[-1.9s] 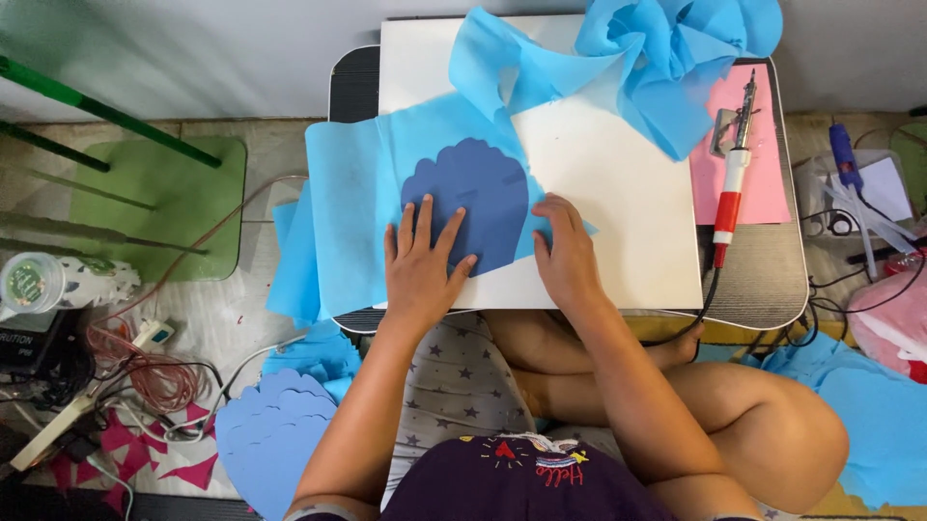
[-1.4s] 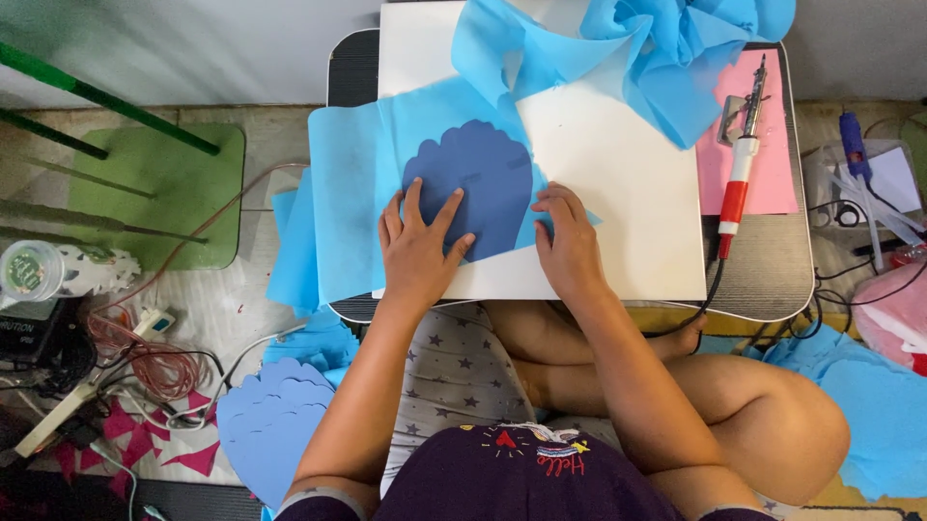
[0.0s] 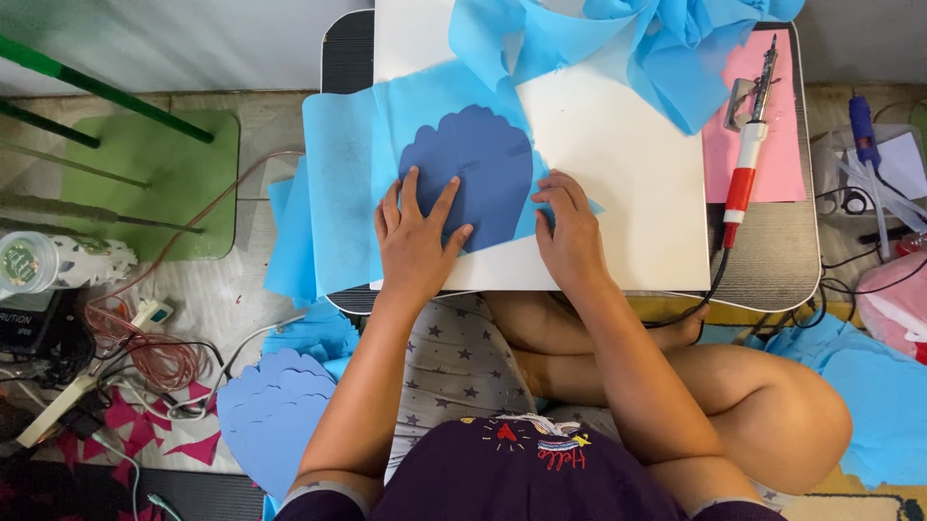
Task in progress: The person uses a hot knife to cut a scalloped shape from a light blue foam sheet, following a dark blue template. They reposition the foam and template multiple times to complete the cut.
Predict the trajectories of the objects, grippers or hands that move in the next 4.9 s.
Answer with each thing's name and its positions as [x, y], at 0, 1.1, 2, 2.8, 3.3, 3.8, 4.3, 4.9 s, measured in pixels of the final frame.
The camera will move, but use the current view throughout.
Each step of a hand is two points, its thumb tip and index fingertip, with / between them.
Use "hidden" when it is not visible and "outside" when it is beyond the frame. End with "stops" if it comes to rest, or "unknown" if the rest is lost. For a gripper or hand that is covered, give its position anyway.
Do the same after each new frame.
long light blue sheet: [478, 84] [478, 84] [478, 84] [478, 84] [478, 84] [478, 84] [459, 67] [458, 70]
left hand: [469, 224]/[454, 184] [470, 229]/[454, 185] [473, 230]/[454, 185] [479, 225]/[491, 167] [471, 232]/[487, 161] [459, 224]/[482, 166] [451, 209]/[478, 160] [448, 208]/[478, 159]
right hand: [538, 211]/[537, 202] [539, 210]/[537, 202] [538, 210]/[535, 204] [534, 207]/[532, 200] [728, 199]/[756, 180] [626, 116]/[625, 108] [483, 78]/[512, 75] [496, 66]/[508, 59]

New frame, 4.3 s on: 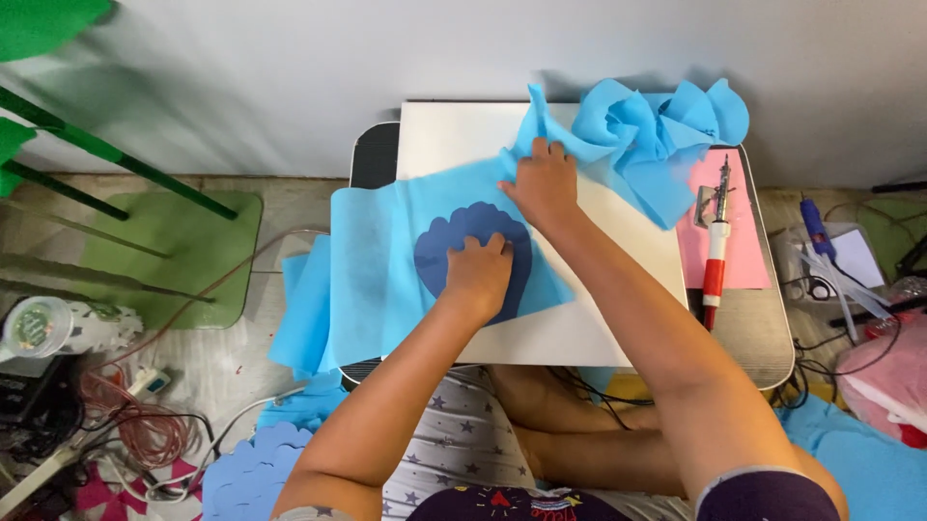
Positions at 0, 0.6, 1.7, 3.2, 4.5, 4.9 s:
left hand: [478, 291]/[503, 249] [477, 290]/[503, 248] [476, 290]/[503, 247] [474, 286]/[502, 245] [479, 295]/[503, 244] [494, 307]/[507, 235]
right hand: [506, 181]/[530, 179] [516, 171]/[526, 166] [509, 181]/[532, 153] [496, 197]/[493, 162] [572, 221]/[576, 181] [699, 264]/[730, 264]

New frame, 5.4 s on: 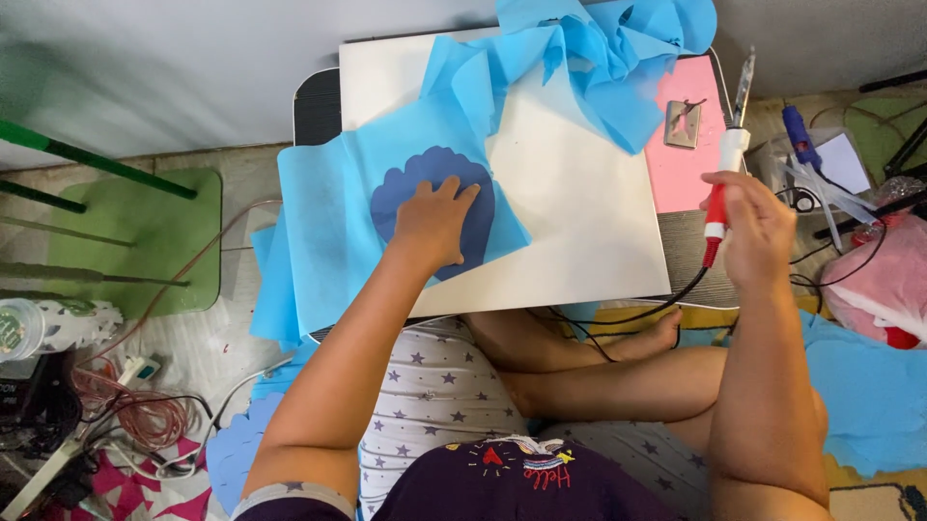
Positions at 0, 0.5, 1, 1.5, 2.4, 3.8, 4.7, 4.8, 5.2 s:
red and white hot knife: [730, 156] [732, 176] [570, 193] [561, 173] [567, 169] [548, 196] [506, 229] [505, 235] [502, 249]
right hand: [732, 192]/[705, 182] [742, 209]/[757, 180] [595, 204]/[605, 199] [598, 177]/[596, 176] [606, 168]/[603, 169] [576, 202]/[580, 203] [524, 248]/[538, 245] [520, 255]/[533, 252] [518, 270]/[528, 266]

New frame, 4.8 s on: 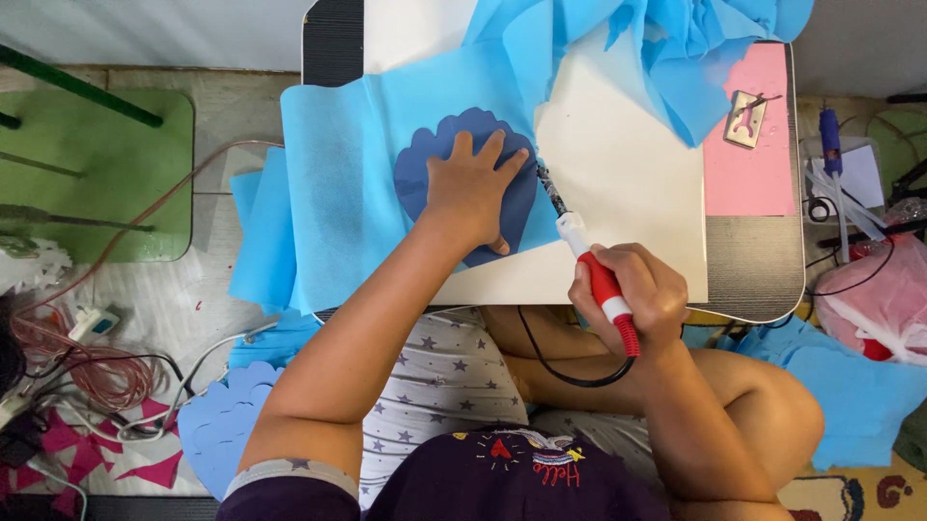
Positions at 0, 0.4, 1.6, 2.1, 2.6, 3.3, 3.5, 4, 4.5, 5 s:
red and white hot knife: [578, 239] [570, 254] [560, 265] [555, 279] [554, 285] [554, 298] [554, 300] [553, 311] [557, 320] [556, 335]
left hand: [501, 251]/[521, 160] [501, 250]/[522, 160] [505, 240]/[528, 158] [508, 236]/[533, 153] [508, 230]/[534, 151] [515, 232]/[535, 141] stops
right hand: [581, 259]/[597, 257] [575, 275]/[587, 271] [554, 291]/[567, 288] [547, 307]/[558, 302] [542, 315]/[555, 308] [548, 324]/[562, 323] [547, 327]/[562, 326] [548, 340]/[562, 337] [553, 347]/[568, 345] [553, 367]/[569, 363]

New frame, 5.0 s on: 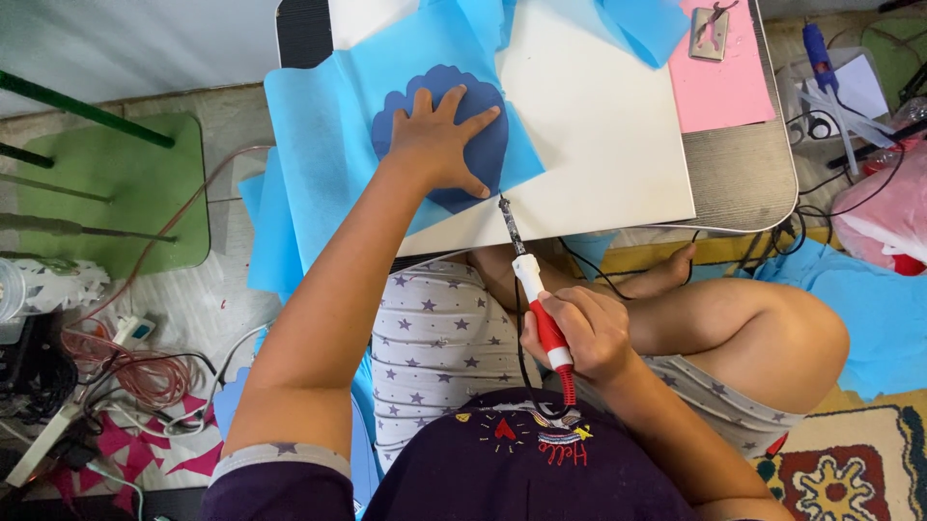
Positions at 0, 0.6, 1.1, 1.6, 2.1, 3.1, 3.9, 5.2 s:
red and white hot knife: [530, 278] [543, 240] [535, 244] [532, 269] [536, 281] outside outside outside
left hand: [488, 197]/[496, 109] [487, 197]/[495, 109] [486, 198]/[493, 109] [486, 199]/[493, 109] [486, 197]/[493, 110] [484, 193]/[467, 88] stops
right hand: [531, 309]/[546, 302] [546, 265]/[561, 261] [539, 267]/[553, 264] [536, 294]/[548, 290] [543, 307]/[555, 302] outside outside outside

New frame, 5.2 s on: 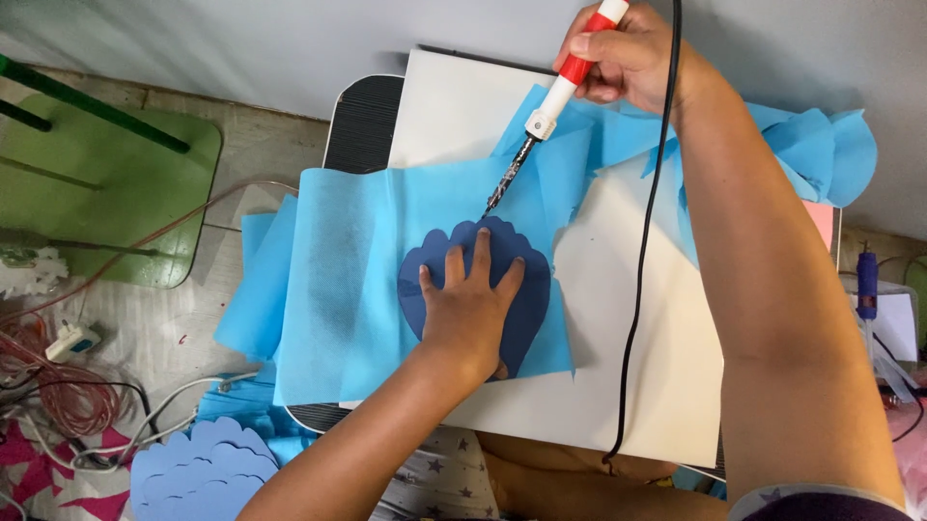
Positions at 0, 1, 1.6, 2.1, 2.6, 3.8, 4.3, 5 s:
red and white hot knife: [553, 104] [564, 111] [583, 124] [577, 122] [603, 152] [615, 194] [614, 172] [628, 194]
left hand: [497, 381]/[521, 261] [496, 380]/[520, 262] [496, 378]/[520, 263] [499, 378]/[519, 263] [503, 378]/[501, 241] stops
right hand: [569, 50]/[561, 66] [588, 58]/[574, 74] [613, 77]/[600, 92] [604, 72]/[599, 83] [641, 112]/[628, 124] [652, 166]/[643, 172] [648, 141]/[639, 147] [667, 171]/[657, 174]

